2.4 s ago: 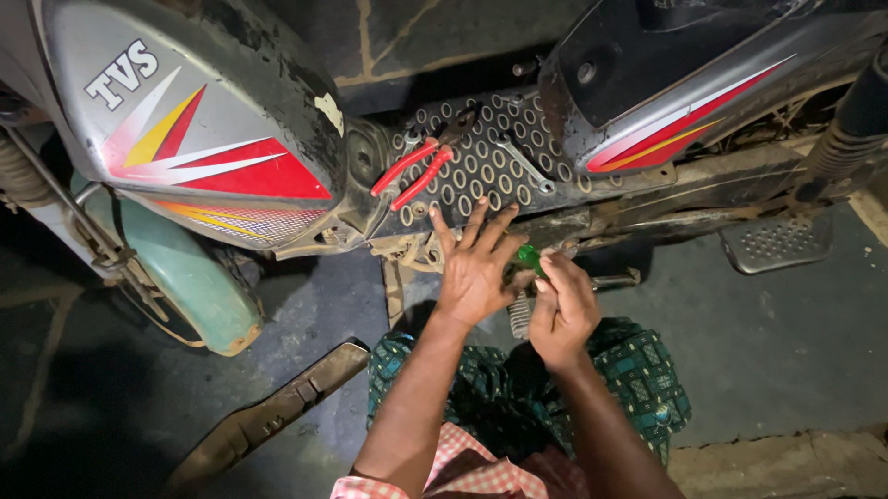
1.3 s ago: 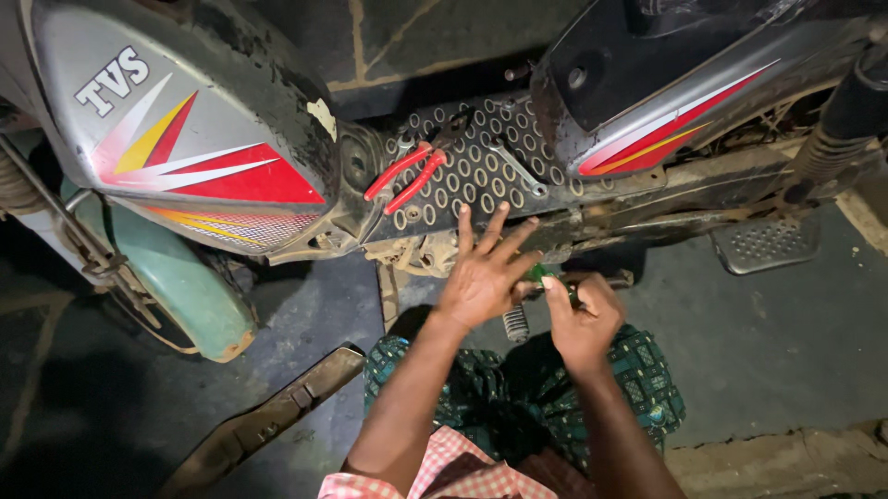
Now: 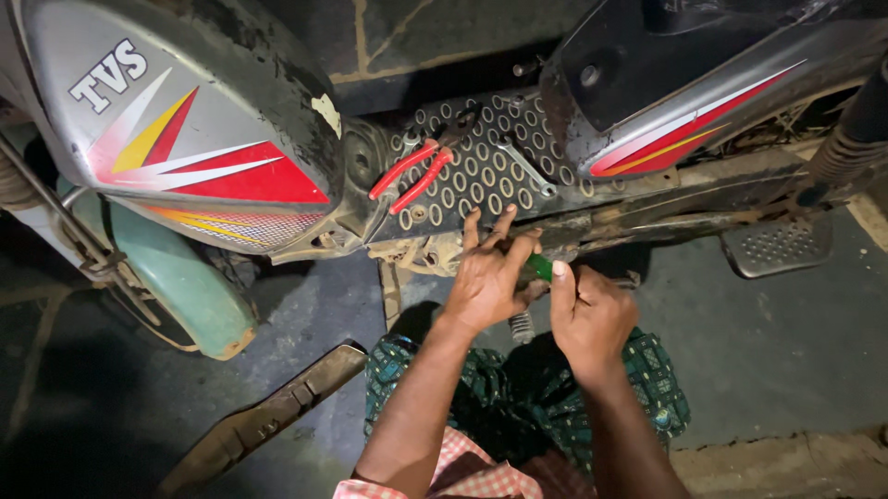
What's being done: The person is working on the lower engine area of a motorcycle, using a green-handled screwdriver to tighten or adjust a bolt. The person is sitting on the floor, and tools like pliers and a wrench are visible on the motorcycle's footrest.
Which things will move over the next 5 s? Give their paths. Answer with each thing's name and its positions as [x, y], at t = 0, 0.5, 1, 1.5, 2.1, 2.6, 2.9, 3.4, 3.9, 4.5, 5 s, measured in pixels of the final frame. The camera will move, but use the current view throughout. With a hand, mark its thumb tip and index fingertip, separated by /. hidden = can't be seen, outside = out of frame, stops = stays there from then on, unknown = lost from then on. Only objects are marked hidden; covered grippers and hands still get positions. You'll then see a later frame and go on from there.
left hand: [537, 286]/[533, 248] [524, 274]/[545, 248] [527, 283]/[539, 238] [525, 288]/[530, 261] [523, 275]/[544, 242] [528, 283]/[529, 248] [529, 286]/[539, 264] [527, 276]/[548, 242] [535, 282]/[530, 249] [535, 276]/[547, 250] [521, 274]/[518, 243]
right hand: [560, 265]/[570, 287] [580, 270]/[585, 258] [553, 284]/[558, 260] [540, 275]/[571, 308] [558, 284]/[565, 262] [539, 285]/[566, 277] [551, 273]/[583, 305] [557, 287]/[552, 263] [547, 284]/[563, 268] [554, 288]/[559, 261] [529, 287]/[559, 272]

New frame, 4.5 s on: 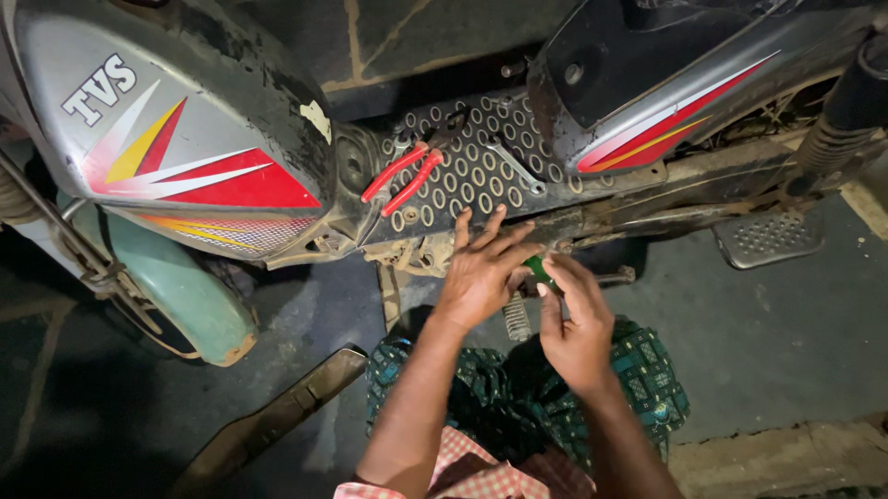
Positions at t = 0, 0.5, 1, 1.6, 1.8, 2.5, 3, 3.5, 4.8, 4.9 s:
green-handled screwdriver: [537, 268] [521, 263] [503, 264] [477, 273] [463, 271] [460, 271] [475, 273] hidden hidden hidden
left hand: [527, 275]/[539, 248] [513, 273]/[509, 242] [493, 269]/[490, 246] [465, 272]/[462, 252] [459, 276]/[459, 256] [458, 266]/[465, 243] [477, 281]/[481, 244] [492, 286]/[513, 244] [497, 280]/[510, 239] [495, 282]/[502, 245]
right hand: [544, 285]/[548, 258] [520, 285]/[549, 269] [522, 292]/[516, 271] [478, 296]/[488, 280] [457, 300]/[476, 289] [467, 296]/[452, 280] [455, 287]/[487, 271] [498, 299]/[492, 275] [497, 285]/[496, 272] [482, 288]/[495, 272]

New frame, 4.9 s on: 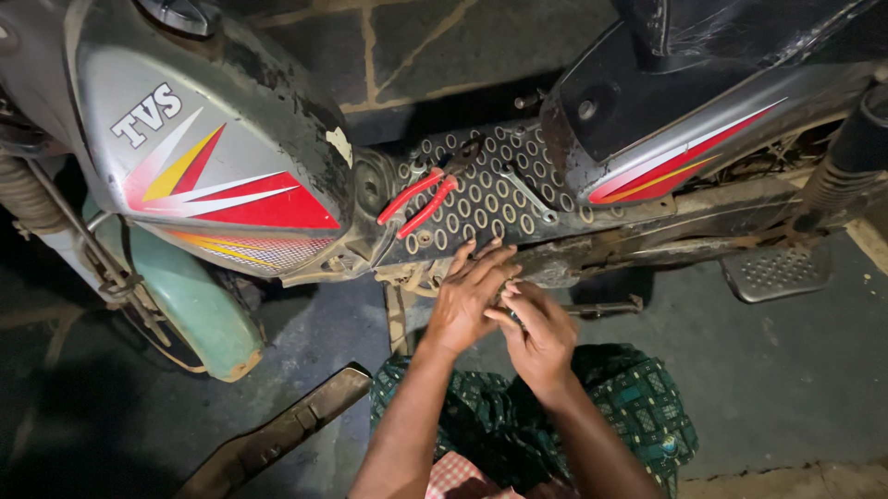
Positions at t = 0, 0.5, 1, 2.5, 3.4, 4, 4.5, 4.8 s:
green-handled screwdriver: hidden [512, 298] [510, 290] [516, 316] [532, 301] [522, 294] stops
left hand: [507, 303]/[515, 266] [500, 292]/[513, 267] [504, 294]/[506, 264] [508, 314]/[525, 273] [536, 318]/[497, 233] [516, 304]/[518, 280] [516, 305]/[525, 270] [511, 304]/[513, 274]
right hand: [495, 309]/[509, 294] [494, 305]/[516, 285] [492, 308]/[527, 296] [496, 322]/[513, 298] [532, 333]/[542, 331] [507, 314]/[527, 303] [533, 322]/[524, 299] [505, 313]/[531, 297]

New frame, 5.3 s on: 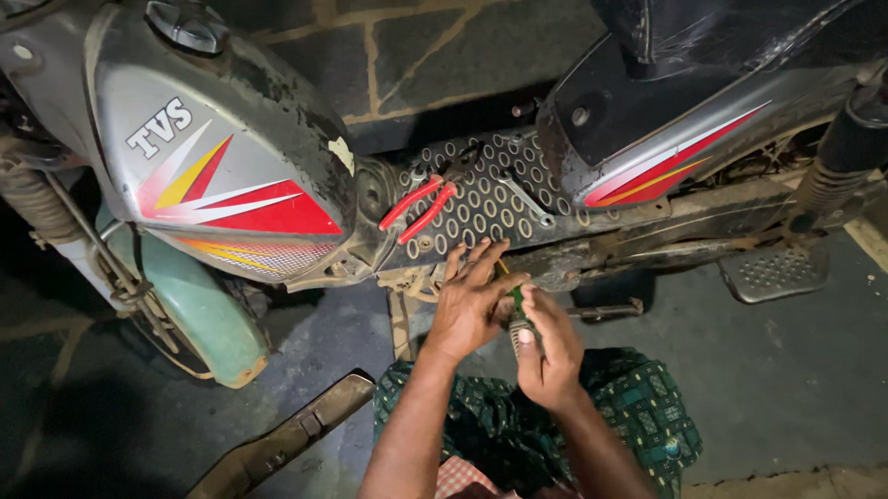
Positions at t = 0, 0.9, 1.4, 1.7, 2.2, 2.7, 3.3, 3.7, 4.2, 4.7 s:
left hand: [508, 303]/[525, 274] [508, 306]/[522, 275] [507, 306]/[515, 273] [510, 304]/[522, 273] [503, 301]/[509, 277] [513, 300]/[519, 270] [507, 306]/[512, 273] [508, 292]/[513, 269] [501, 289]/[508, 265] [505, 293]/[513, 261]
right hand: [525, 329]/[527, 301] [529, 320]/[526, 299] [508, 319]/[539, 307] [513, 318]/[532, 295] [502, 319]/[534, 304] [524, 311]/[523, 291] [509, 309]/[539, 298] [515, 313]/[514, 286] [502, 300]/[532, 289] [516, 314]/[523, 291]

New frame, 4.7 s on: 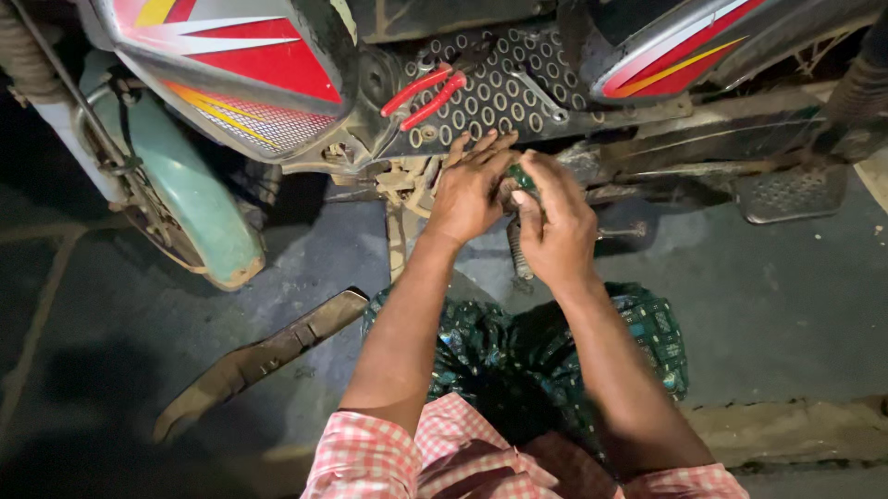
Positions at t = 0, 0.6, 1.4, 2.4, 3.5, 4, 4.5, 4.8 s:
green-handled screwdriver: [519, 177] [513, 170] [515, 176] [506, 186] [507, 163] [509, 172] [503, 172] [501, 172]
right hand: [518, 189]/[527, 161] [518, 179]/[530, 157] [506, 186]/[520, 157] [510, 188]/[506, 166] [522, 188]/[520, 166] [512, 188]/[520, 173] [503, 180]/[512, 164] [503, 182]/[512, 167]

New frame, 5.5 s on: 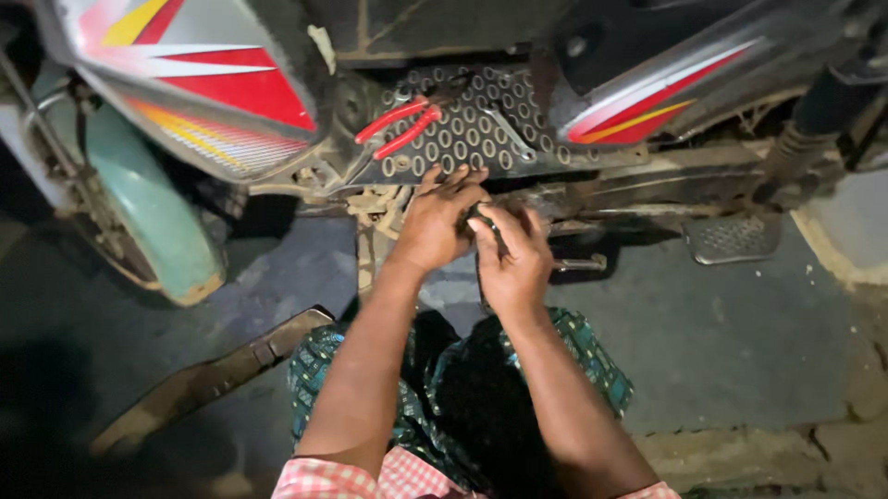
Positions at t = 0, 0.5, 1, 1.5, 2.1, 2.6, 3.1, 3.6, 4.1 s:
green-handled screwdriver: [476, 212] [478, 216] [478, 220] [480, 216] [467, 211] [458, 219] [475, 219] [473, 224] [468, 224]
right hand: [477, 222]/[486, 205] [473, 222]/[484, 203] [471, 224]/[492, 214] [476, 219]/[484, 200] [469, 224]/[472, 197] [452, 230]/[464, 207] [464, 227]/[486, 209] [459, 229]/[489, 220] [470, 228]/[468, 211]

